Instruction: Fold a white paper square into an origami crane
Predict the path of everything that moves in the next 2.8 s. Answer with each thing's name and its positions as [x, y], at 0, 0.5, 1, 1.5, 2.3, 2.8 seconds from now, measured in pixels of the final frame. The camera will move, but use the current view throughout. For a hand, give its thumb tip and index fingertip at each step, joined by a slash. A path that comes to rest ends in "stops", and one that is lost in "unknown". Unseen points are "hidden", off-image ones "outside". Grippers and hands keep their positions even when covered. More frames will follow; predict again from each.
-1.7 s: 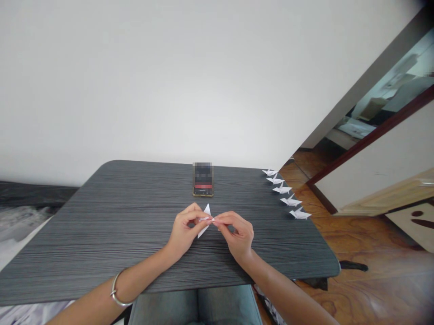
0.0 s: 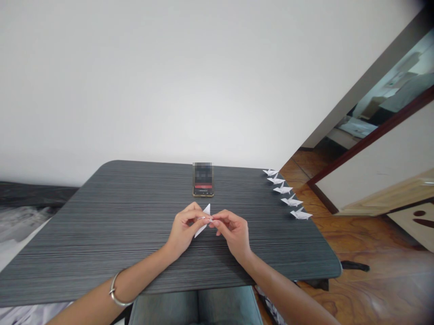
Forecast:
right hand: [214, 222]/[212, 219] [212, 222]/[211, 221] [213, 221]/[213, 224] [212, 224]/[212, 227] [219, 211]/[216, 211] [215, 212]/[216, 220]

